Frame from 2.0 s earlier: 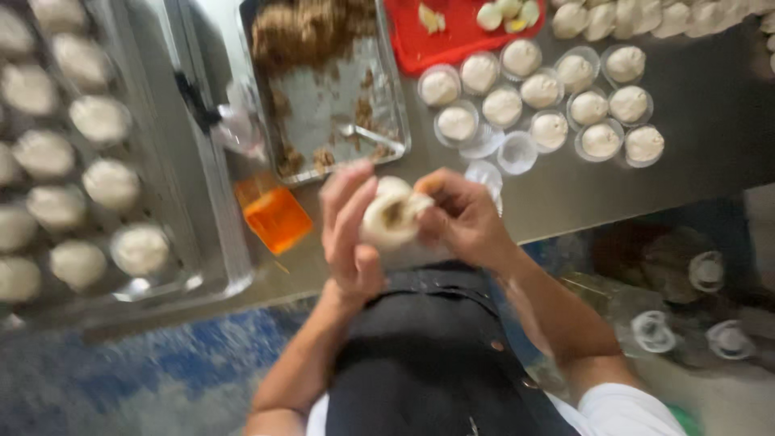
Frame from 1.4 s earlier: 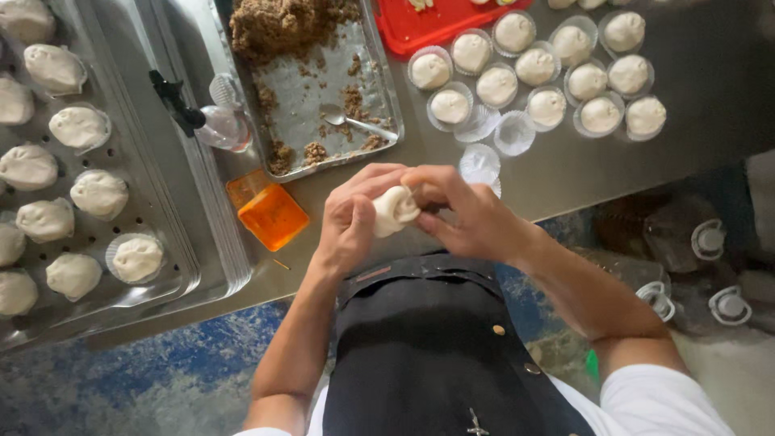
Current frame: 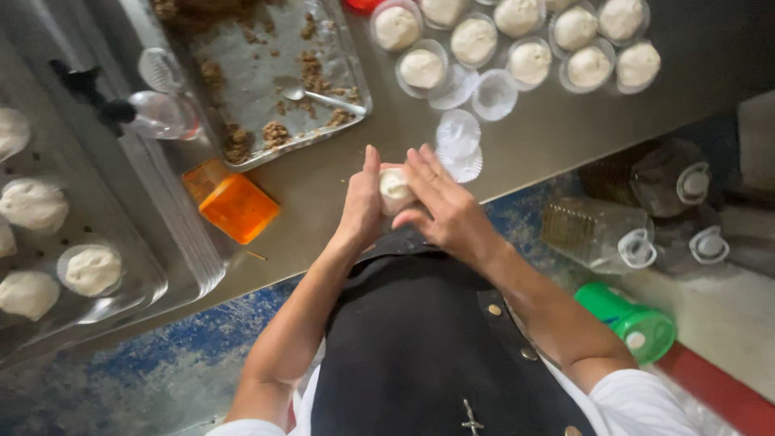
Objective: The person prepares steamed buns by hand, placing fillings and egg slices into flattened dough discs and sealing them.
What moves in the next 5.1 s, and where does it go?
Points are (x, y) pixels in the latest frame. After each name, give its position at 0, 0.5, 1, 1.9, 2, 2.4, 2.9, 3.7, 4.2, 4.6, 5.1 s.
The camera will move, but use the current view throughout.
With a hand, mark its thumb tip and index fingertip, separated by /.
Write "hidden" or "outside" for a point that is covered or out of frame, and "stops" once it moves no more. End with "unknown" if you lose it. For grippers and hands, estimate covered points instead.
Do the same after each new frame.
white dough bun: (395, 188) (500, 121) (576, 107) (592, 122) stops
white dough bun: hidden hidden hidden (709, 53) (622, 106) (552, 103) (329, 198) (284, 191) (301, 173) (288, 182) (275, 182)
metal spoon: (320, 98) (320, 98) (320, 98) (320, 98) (320, 98) (320, 98) (320, 98) (307, 133) (275, 145) (263, 105) (270, 139)
white paper liner: (494, 94) (494, 94) (586, 104) (607, 117) stops
left hand: (368, 150)/(410, 168) (412, 177)/(428, 182) (470, 196)/(481, 199) (578, 103)/(585, 121) (550, 83)/(566, 93) (511, 56)/(534, 29) (328, 189)/(340, 159) (280, 189)/(279, 175) (300, 171)/(301, 159) (285, 183)/(285, 169) (267, 179)/(271, 166)
right hand: (399, 219)/(407, 166) (489, 134)/(509, 106) (550, 122)/(592, 90) (746, 44)/(716, 44) (672, 77)/(620, 78) (572, 57)/outside (355, 182)/(347, 170) (344, 133)/(329, 121) (302, 153)/(306, 154) (291, 109)/(281, 103) (288, 132)/(287, 136)

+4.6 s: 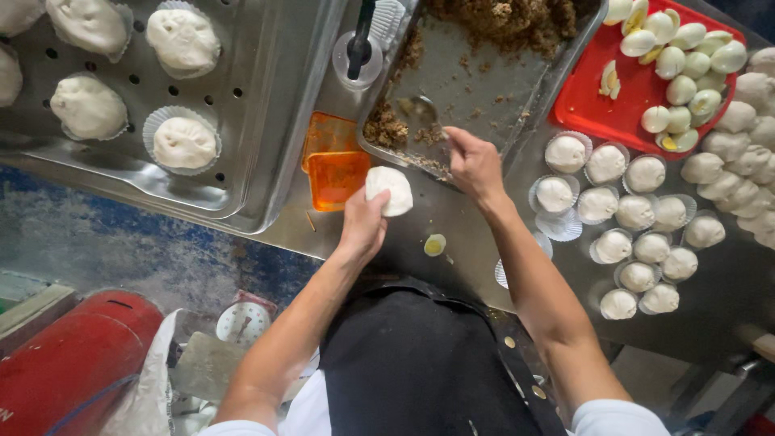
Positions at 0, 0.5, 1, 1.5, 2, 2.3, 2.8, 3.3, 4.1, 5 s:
white dough bun: (389, 191) (381, 185) (409, 127) (377, 171) (400, 128) (406, 136) (415, 172) (406, 233) (434, 264) (455, 279)
metal spoon: (436, 125) (410, 150) (442, 154) (439, 150) (436, 146) (472, 163) (496, 180) (495, 212) stops
boiled egg slice: (435, 245) (435, 245) (435, 245) (435, 245) (435, 245) (435, 245) (435, 245) (433, 258) (437, 276) (454, 300)
left hand: (388, 191)/(393, 178) (378, 178)/(385, 167) (385, 110)/(409, 103) (366, 155)/(376, 147) (392, 120)/(404, 108) (399, 123)/(406, 110) (409, 181)/(415, 147) (409, 238)/(414, 213) (438, 269)/(443, 249) (458, 303)/(459, 250)
right hand: (451, 144)/(444, 129) (428, 155)/(417, 152) (456, 179)/(448, 153) (445, 93)/(439, 81) (453, 164)/(445, 140) (473, 197)/(473, 171) (499, 188)/(498, 174) (432, 258)/(443, 247) (443, 290)/(445, 276) (472, 306)/(486, 294)

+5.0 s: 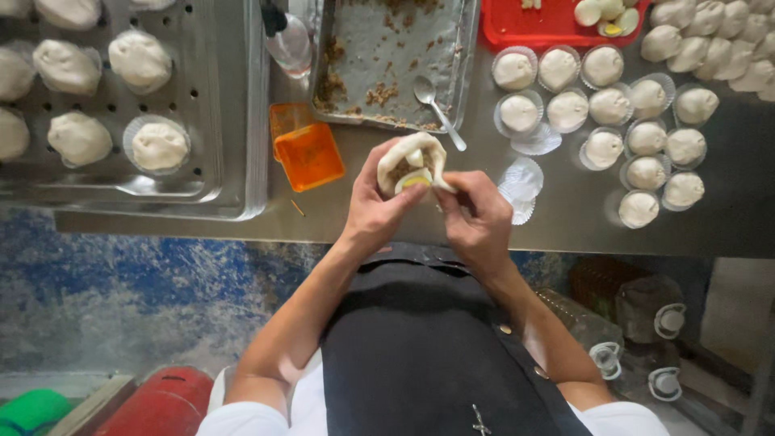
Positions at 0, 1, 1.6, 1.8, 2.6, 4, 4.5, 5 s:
white dough bun: (413, 167) (425, 184) (417, 170) (421, 175) (402, 178) (410, 190) (517, 168) (557, 194)
white paper liner: (523, 178) (523, 178) (523, 178) (523, 178) (523, 178) (523, 178) (523, 178) (562, 193)
white paper liner: (518, 207) (518, 207) (518, 207) (518, 207) (518, 207) (518, 207) (518, 207) (500, 184)
left hand: (422, 188)/(408, 141) (427, 192)/(438, 164) (405, 174)/(410, 147) (407, 177)/(413, 147) (403, 196)/(399, 148) (417, 173)/(411, 142) (504, 245)/(505, 233) (498, 229)/(501, 207)
right hand: (437, 189)/(447, 173) (436, 195)/(435, 169) (416, 188)/(426, 159) (412, 190)/(423, 170) (427, 188)/(429, 171) (441, 219)/(454, 176) (516, 183)/(534, 161) (559, 204)/(597, 180)

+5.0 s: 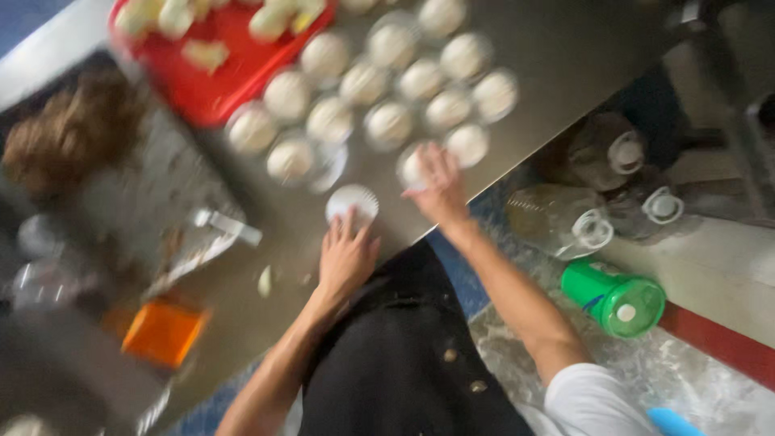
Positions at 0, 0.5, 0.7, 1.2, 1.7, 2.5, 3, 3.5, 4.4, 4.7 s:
white dough bun: hidden outside outside (395, 181) (278, 272) (182, 341) (214, 287) (189, 279) (129, 264) (132, 275)
metal spoon: (226, 225) (226, 225) (226, 225) (226, 225) (226, 225) (189, 215) (116, 168) (204, 229) (122, 243) (123, 259)
white paper liner: (352, 207) (367, 196) stops
left hand: (377, 247)/(368, 224) (391, 226)/(381, 209) (398, 218)/(388, 203) (336, 143)/(370, 105) (200, 240)/(238, 173) (182, 360)/(190, 346) (197, 293)/(201, 279) (171, 285)/(177, 269) (108, 265)/(101, 255) (109, 278)/(105, 264)
right hand: (414, 186)/(423, 149) outside outside (404, 157)/(396, 148) (235, 274)/(213, 206) (198, 226)/(206, 214) (133, 160)/(104, 159) (216, 228)/(208, 226) (149, 263)/(124, 246) (144, 277)/(119, 262)

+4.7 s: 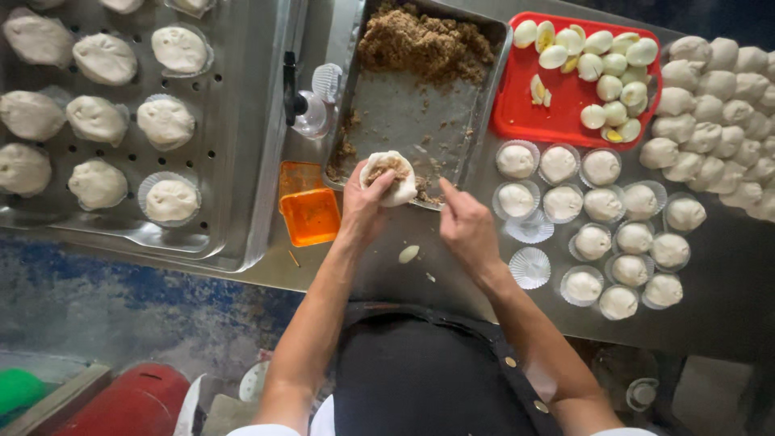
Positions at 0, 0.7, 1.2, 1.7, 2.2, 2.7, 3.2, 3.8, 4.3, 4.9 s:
white dough bun: (387, 178) (383, 227) (394, 243) (418, 253) (419, 267) (393, 262) (431, 306) (459, 344) (451, 339) (456, 308)
metal spoon: (440, 178) (450, 201) stops
boiled egg wedge: (409, 253) (409, 253) (430, 250) (421, 254) (423, 267) (389, 255) (420, 289) hidden hidden (450, 290)
left hand: (389, 170)/(388, 157) (381, 230)/(391, 208) (397, 244)/(403, 228) (422, 256)/(424, 238) (419, 275)/(429, 245) (394, 275)/(395, 237) (437, 318)/(435, 280) (469, 344)/(475, 314) (457, 343)/(466, 317) (425, 305)/(438, 279)
right hand: (445, 203)/(440, 179) (463, 244)/(454, 224) (433, 257)/(427, 248) (433, 281)/(433, 265) (441, 274)/(439, 266) (451, 298)/(451, 280) (460, 320)/(456, 300) (481, 355)/(488, 348) (466, 351)/(470, 337) (465, 326)/(473, 316)

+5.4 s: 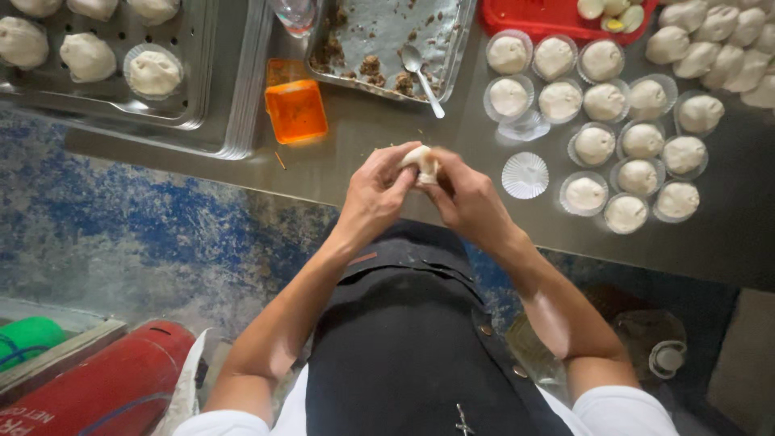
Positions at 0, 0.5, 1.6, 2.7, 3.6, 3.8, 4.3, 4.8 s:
white dough bun: (419, 165) (411, 173) (445, 178) (513, 182) (728, 167) stops
white dough ball: hidden hidden hidden hidden outside outside (653, 181) (521, 146)
white paper liner: (524, 176) (524, 176) (524, 176) (511, 178) (729, 168) stops
left hand: (411, 169)/(418, 144) (411, 183)/(401, 130) (438, 155)/(437, 119) (472, 169)/(476, 174) (461, 173)/(449, 172) (466, 178)/(448, 176) (616, 121)/(634, 116) (486, 90)/(517, 80)
right hand: (427, 181)/(434, 163) (436, 178)/(431, 160) (454, 187)/(462, 176) (501, 195)/(519, 176) (764, 148)/outside outside (624, 196)/(614, 189) (520, 126)/(568, 61)

